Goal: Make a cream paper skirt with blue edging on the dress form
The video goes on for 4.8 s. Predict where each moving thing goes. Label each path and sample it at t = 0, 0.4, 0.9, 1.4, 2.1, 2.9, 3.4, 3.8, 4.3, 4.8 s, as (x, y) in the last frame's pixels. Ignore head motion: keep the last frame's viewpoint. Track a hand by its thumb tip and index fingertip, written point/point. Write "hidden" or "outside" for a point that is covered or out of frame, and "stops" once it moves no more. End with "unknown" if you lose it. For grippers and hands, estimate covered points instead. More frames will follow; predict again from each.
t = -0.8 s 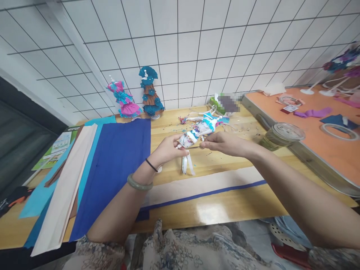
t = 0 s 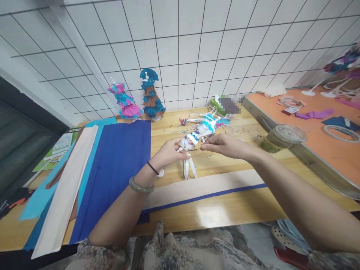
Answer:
white miniature dress form with turquoise trim: (192, 139) (187, 135) (188, 131) (185, 130) (184, 131) (165, 132) (139, 131) (108, 143) (96, 152) (101, 155)
black and yellow-green scissors: (198, 149) (212, 148) (229, 150) (237, 155) stops
roll of white double-sided tape: (186, 168) (186, 168) (186, 168) (190, 159) (196, 161) (250, 146) (254, 150) stops
left hand: (192, 158)/(192, 145) (190, 154)/(188, 141) (192, 151)/(188, 138) (191, 145)/(188, 136) (185, 140)/(183, 138) (173, 147)/(165, 146) (147, 146)/(142, 131) (117, 159)/(113, 143) (107, 167)/(106, 155) (110, 170)/(105, 153)
right hand: (201, 147)/(216, 151) (216, 148)/(219, 153) (228, 153)/(227, 149) (190, 159)/(194, 163) (196, 166)/(202, 168) (253, 153)/(249, 147) (187, 176)/(181, 172) (142, 198)/(139, 190) (141, 203)/(140, 197) (139, 197)/(137, 197)

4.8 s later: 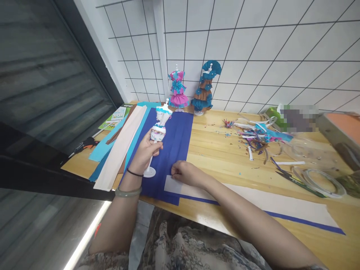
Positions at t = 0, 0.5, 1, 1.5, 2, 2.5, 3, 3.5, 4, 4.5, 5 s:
white miniature dress form with turquoise trim: (159, 129) (166, 129) (235, 101) (247, 105) (254, 104) (257, 102) (258, 102) stops
cream paper strip with blue edging: (247, 199) (263, 202) (274, 166) (261, 158) (260, 160) (258, 161) (261, 160) stops
left hand: (164, 144)/(160, 129) (169, 144)/(169, 137) (235, 120)/(234, 109) (250, 120)/(246, 107) (254, 122)/(261, 112) (252, 127)/(263, 113) (252, 127)/(263, 112) (254, 126)/(264, 114) (255, 126)/(264, 116) (257, 124)/(264, 114) (261, 118)/(265, 108)
right hand: (174, 177)/(172, 177) (177, 173)/(180, 175) (313, 104)/(310, 110) (258, 121)/(260, 116) (258, 120)/(265, 115) (257, 121)/(266, 117) (257, 121)/(267, 117) (258, 120)/(269, 115) (258, 120)/(267, 116) (258, 118)/(267, 115) (255, 119)/(263, 115)

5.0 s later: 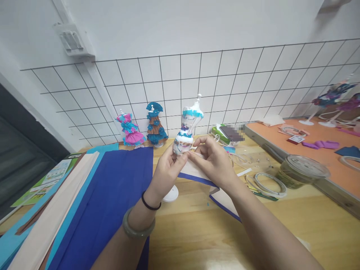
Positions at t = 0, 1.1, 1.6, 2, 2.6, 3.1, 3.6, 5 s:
white miniature dress form with turquoise trim: (184, 140) (180, 135) (183, 137) (183, 138) (185, 138) (184, 140) (173, 139) (169, 141)
cream paper strip with blue edging: (215, 189) (207, 188) (207, 190) (207, 188) (207, 186) (209, 188) (208, 187) (178, 155)
left hand: (188, 153)/(191, 142) (179, 152)/(169, 130) (181, 154)/(174, 131) (182, 154)/(176, 131) (183, 155)/(178, 133) (186, 155)/(179, 138) (176, 147)/(172, 141) (172, 147)/(170, 146)
right hand: (188, 153)/(193, 148) (187, 158)/(181, 157) (187, 159)/(181, 159) (187, 157)/(188, 159) (187, 155)/(188, 157) (187, 155)/(189, 159) (184, 160)/(187, 148) (173, 170)/(169, 169)

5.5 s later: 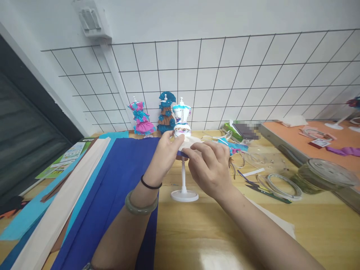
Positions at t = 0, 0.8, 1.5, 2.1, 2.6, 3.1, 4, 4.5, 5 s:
white miniature dress form with turquoise trim: (182, 130) (185, 127) (198, 133) (201, 134) (201, 133) (200, 130) (202, 130) (204, 130) (204, 131)
cream paper strip with blue edging: (191, 143) (189, 147) (211, 176) (211, 176) (212, 176) (218, 178) (219, 179) stops
left hand: (187, 134)/(184, 134) (186, 132)/(192, 128) (196, 144)/(194, 128) (199, 144)/(199, 128) (198, 144)/(197, 128) (197, 143)/(194, 123) (198, 143)/(195, 122) (201, 145)/(196, 123) (202, 147)/(199, 124)
right hand: (191, 155)/(185, 150) (189, 165)/(183, 161) (200, 149)/(202, 155) (198, 147)/(204, 156) (199, 146)/(206, 156) (202, 151)/(199, 151) (204, 148)/(202, 151) stops

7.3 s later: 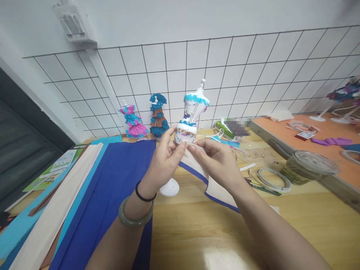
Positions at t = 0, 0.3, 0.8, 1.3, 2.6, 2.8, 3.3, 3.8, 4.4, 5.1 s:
white miniature dress form with turquoise trim: (187, 129) (187, 131) (187, 130) (186, 130) (189, 131) (190, 131) (190, 131) (190, 133) (189, 139) (170, 136)
cream paper strip with blue edging: (209, 178) (209, 179) (208, 178) (211, 181) (215, 178) (215, 178) (216, 177) (216, 177) (214, 179) (177, 153)
left hand: (188, 143)/(181, 126) (189, 145)/(182, 128) (187, 144)/(181, 128) (187, 145)/(179, 127) (191, 146)/(183, 128) (191, 146)/(183, 128) (187, 144)/(183, 129) (193, 147)/(183, 132) (192, 150)/(184, 131) (178, 140)/(166, 126)
right hand: (190, 148)/(188, 152) (191, 146)/(190, 153) (190, 147)/(189, 153) (194, 150)/(189, 151) (194, 147)/(194, 151) (194, 147)/(195, 151) (193, 148)/(197, 148) (193, 148)/(197, 132) (192, 151)/(197, 123) (186, 162)/(175, 159)

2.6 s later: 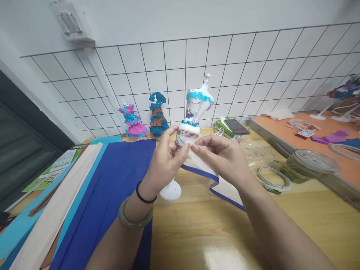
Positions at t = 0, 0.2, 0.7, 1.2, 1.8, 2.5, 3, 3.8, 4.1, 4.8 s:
white miniature dress form with turquoise trim: (189, 130) (190, 130) (190, 130) (189, 132) (189, 139) (170, 135) (170, 135) (180, 139) stops
cream paper strip with blue edging: (215, 177) (215, 177) (216, 176) (216, 176) (214, 178) (177, 152) (177, 155) (203, 173) stops
left hand: (191, 145)/(183, 127) (191, 145)/(183, 127) (187, 144)/(182, 128) (193, 146)/(183, 131) (192, 149)/(184, 130) (177, 139)/(166, 125) (177, 138)/(166, 125) (186, 149)/(181, 132) (188, 151)/(184, 134) (189, 151)/(188, 134)
right hand: (194, 147)/(194, 150) (194, 146)/(195, 150) (193, 147)/(197, 147) (192, 148)/(197, 131) (192, 150)/(197, 122) (186, 161)/(174, 158) (180, 170)/(173, 173) (190, 155)/(192, 157) (189, 156)/(190, 155) (187, 152)/(193, 152)

